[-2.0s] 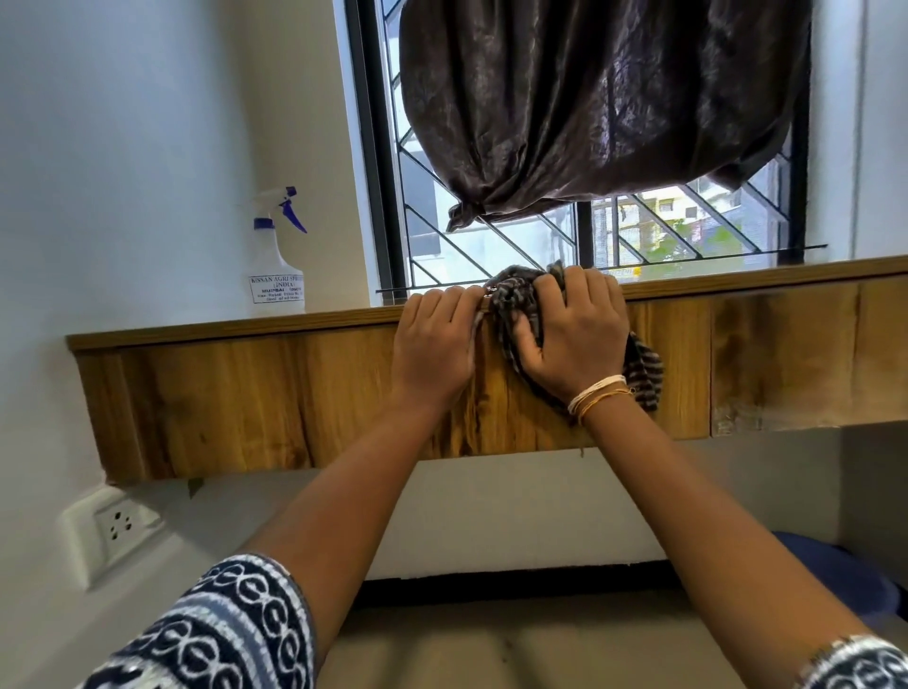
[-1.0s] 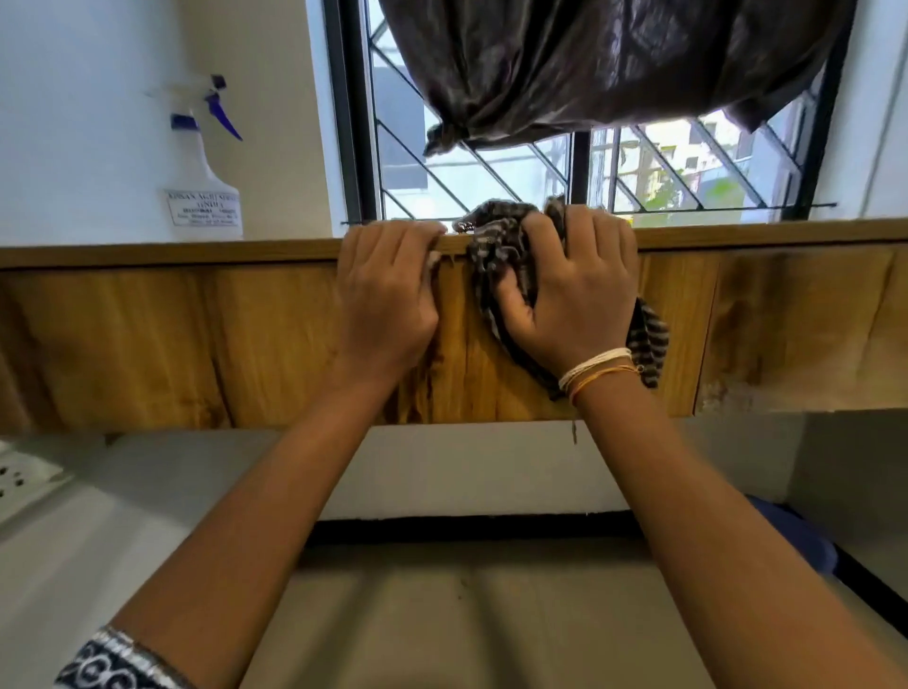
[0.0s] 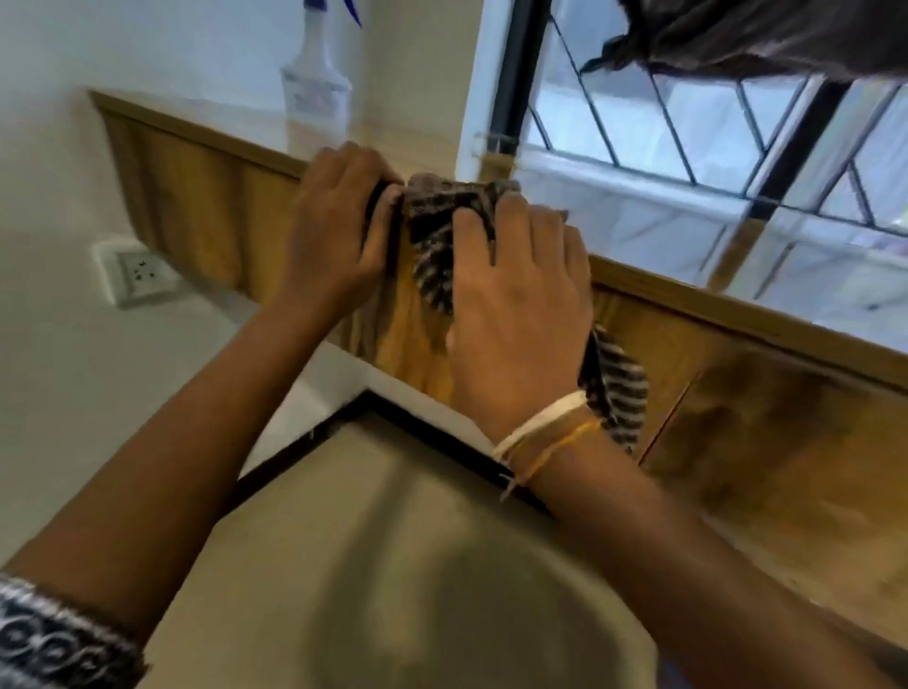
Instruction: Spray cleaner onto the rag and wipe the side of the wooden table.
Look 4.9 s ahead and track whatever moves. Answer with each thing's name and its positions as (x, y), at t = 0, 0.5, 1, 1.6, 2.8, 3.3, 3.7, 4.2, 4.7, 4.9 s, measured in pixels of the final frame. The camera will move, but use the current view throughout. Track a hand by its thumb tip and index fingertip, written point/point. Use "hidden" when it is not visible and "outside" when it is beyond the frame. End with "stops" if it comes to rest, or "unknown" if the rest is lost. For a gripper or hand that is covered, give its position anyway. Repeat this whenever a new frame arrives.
dark striped rag: (497, 284) outside (596, 433) (816, 408) outside outside outside outside outside hidden
left hand: (392, 191)/(390, 193) (530, 434)/(573, 321) (509, 456)/(534, 336) (648, 494)/(573, 341) outside outside outside outside outside outside
right hand: (500, 253)/(493, 209) outside (604, 480)/(591, 409) (764, 439)/(768, 349) outside outside outside unknown

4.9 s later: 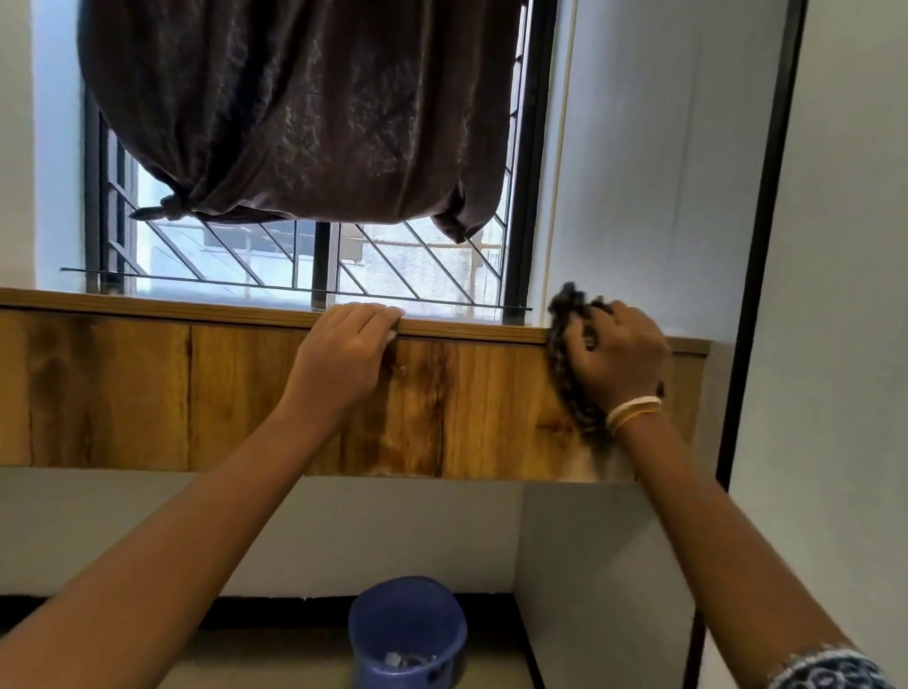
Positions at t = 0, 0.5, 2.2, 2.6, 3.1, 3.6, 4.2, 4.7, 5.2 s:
dark striped rag: (582, 362) (641, 392) (564, 455) (405, 434) (249, 435) (37, 454) (187, 344) (498, 359) (500, 352)
left hand: (385, 325)/(390, 309) (383, 328)/(390, 311) (367, 338)/(385, 307) (187, 406)/(162, 344) (3, 479)/outside outside (46, 423)/outside (275, 401)/(265, 333) (263, 351)/(260, 294)
right hand: (578, 316)/(586, 327) (640, 382)/(678, 373) (554, 439)/(611, 436) (364, 433)/(416, 386) (202, 441)/(233, 383) outside (157, 355)/(156, 301) (469, 366)/(498, 322) (468, 350)/(501, 323)

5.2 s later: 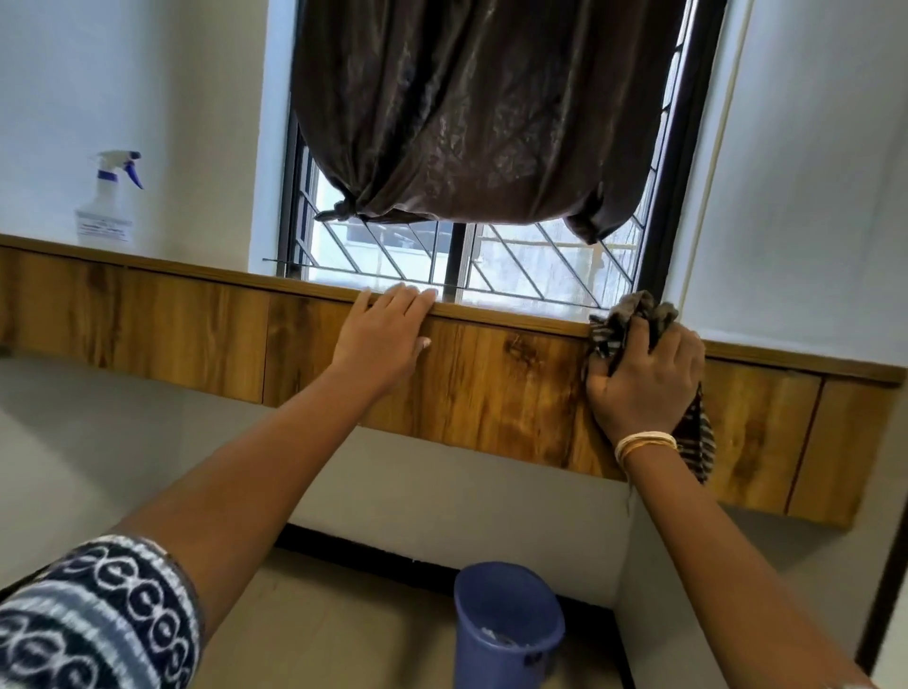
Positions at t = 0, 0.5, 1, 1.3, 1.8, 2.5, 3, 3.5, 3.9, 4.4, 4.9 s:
dark striped rag: (641, 355) (568, 344) (547, 320) (552, 324) (570, 319) (511, 319) (626, 333) (467, 311) (578, 323) (344, 294) (506, 308)
left hand: (426, 334)/(428, 286) (410, 318)/(430, 287) (399, 311)/(408, 291) (415, 318)/(411, 286) (419, 301)/(409, 289) (406, 293)/(400, 301) (403, 312)/(399, 310) (386, 303)/(408, 295) (378, 303)/(405, 296) (293, 271)/(293, 263) (327, 283)/(325, 277)
right hand: (608, 350)/(644, 327) (542, 294)/(561, 311) (519, 298)/(524, 311) (517, 299)/(524, 311) (518, 292)/(526, 304) (478, 296)/(482, 296) (607, 314)/(620, 330) (465, 299)/(472, 310) (537, 305)/(567, 320) (332, 281)/(338, 289) (480, 292)/(507, 304)

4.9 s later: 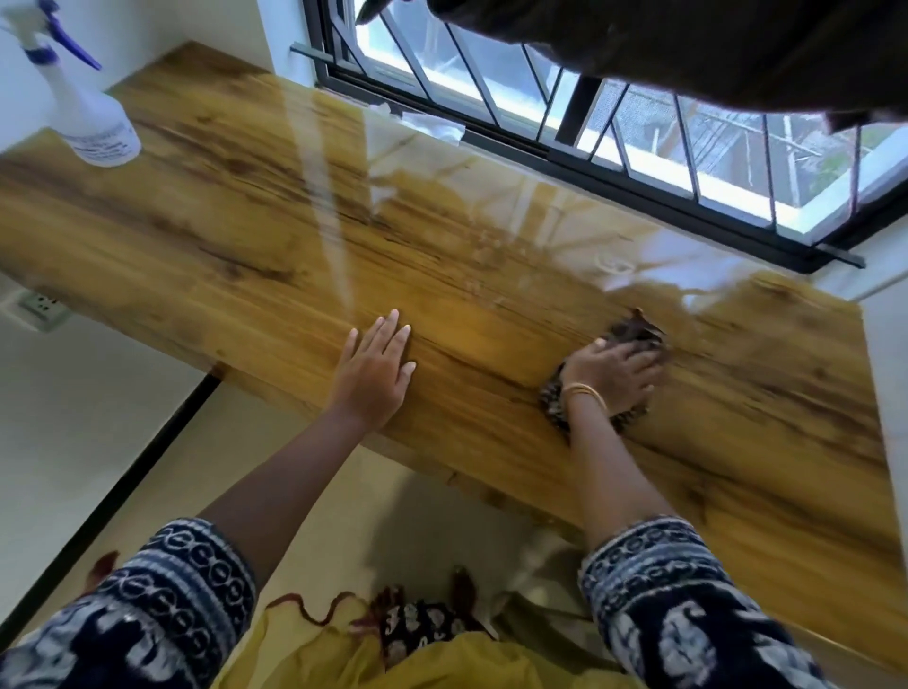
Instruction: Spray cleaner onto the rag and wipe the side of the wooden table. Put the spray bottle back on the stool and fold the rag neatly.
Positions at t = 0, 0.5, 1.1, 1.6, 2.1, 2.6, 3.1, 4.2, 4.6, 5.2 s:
dark striped rag: (610, 367) (534, 274) (576, 258) (295, 261) (194, 285) (202, 191) (228, 207) (223, 164) stops
white spray bottle with blue trigger: (85, 111) (85, 111) (85, 111) (85, 111) (85, 111) (85, 111) (85, 111) (158, 166) (263, 304) (446, 644)
left hand: (405, 365)/(400, 329) (441, 321)/(430, 299) (415, 298)/(403, 278) (184, 300)/(171, 285) (54, 271)/(45, 253) (48, 159)/(36, 145) (73, 153)/(40, 127) (92, 261)/(83, 223) (174, 397)/(169, 343) outside/(321, 623)
right hand: (586, 337)/(617, 340) (528, 259)/(535, 242) (564, 240)/(590, 234) (248, 255)/(268, 230) (156, 222)/(155, 220) (168, 119)/(184, 129) (146, 134)/(175, 121) (136, 133)/(156, 141) (250, 268)/(261, 284) (456, 635)/(466, 618)

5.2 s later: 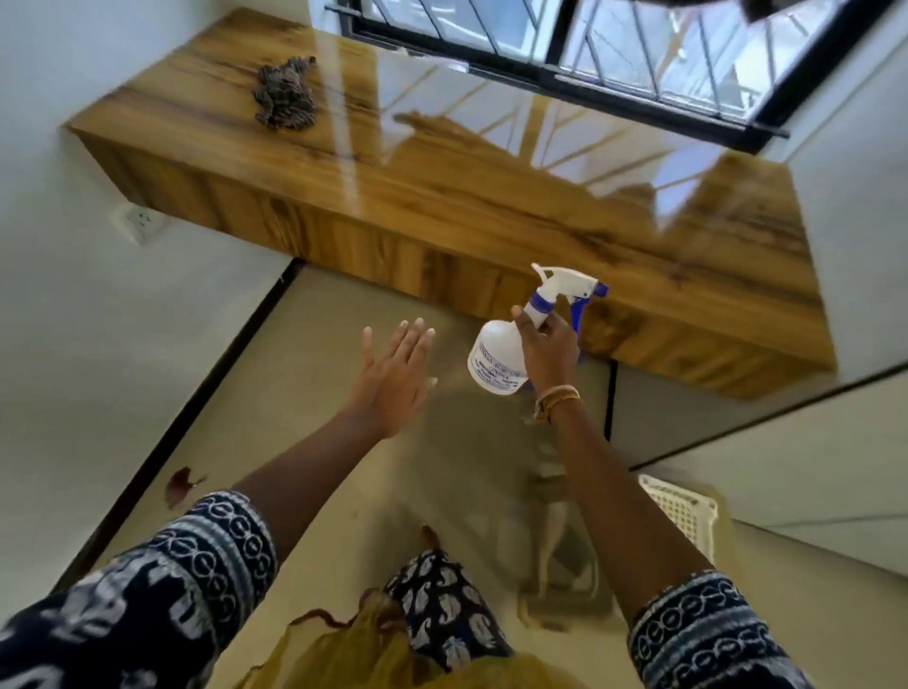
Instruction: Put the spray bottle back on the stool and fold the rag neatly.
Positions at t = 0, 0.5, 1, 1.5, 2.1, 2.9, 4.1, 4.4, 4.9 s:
dark striped rag: (285, 94) (285, 94) (285, 94) (285, 94) (285, 94) (282, 108) (301, 227) (324, 286) (362, 411)
white spray bottle with blue trigger: (514, 341) (664, 472) (678, 505) (683, 508) hidden hidden hidden hidden (684, 512)
left hand: (434, 382)/(428, 338) (567, 476)/(563, 436) (603, 493)/(597, 463) (590, 484)/(581, 456) (412, 330)/(407, 299) (295, 160)/(267, 148) (264, 177)/(266, 174) (275, 238)/(273, 241) (354, 426)/(356, 405)
right hand: (522, 316)/(526, 322) (665, 455)/(671, 454) (681, 498)/(688, 495) (654, 511)/(657, 518) (469, 301)/(465, 292) (269, 91)/(289, 63) (317, 171)/(312, 142) (319, 242)/(320, 219) (369, 410)/(382, 406)

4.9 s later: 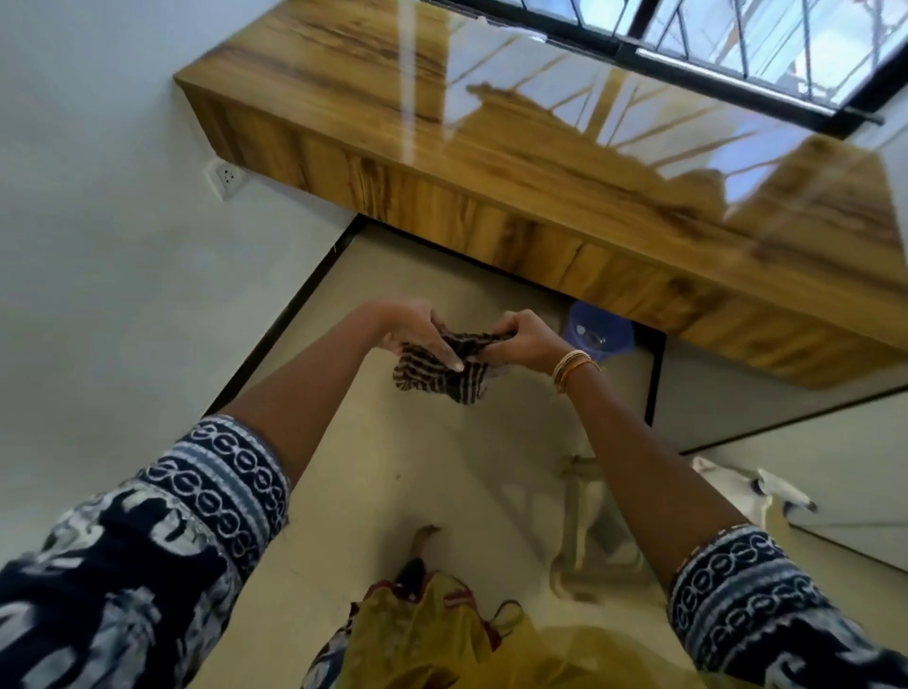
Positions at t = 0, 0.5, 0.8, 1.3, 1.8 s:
dark striped rag: (447, 365) (584, 512) (644, 535) (782, 586) (781, 583)
left hand: (465, 368)/(457, 352) (557, 446)/(556, 446) (612, 489)/(588, 468) (718, 555)/(695, 526) (724, 568)/(698, 531)
right hand: (472, 357)/(483, 355) (580, 442)/(559, 445) (629, 499)/(608, 486) (761, 577)/(732, 550) (747, 579)/(733, 564)

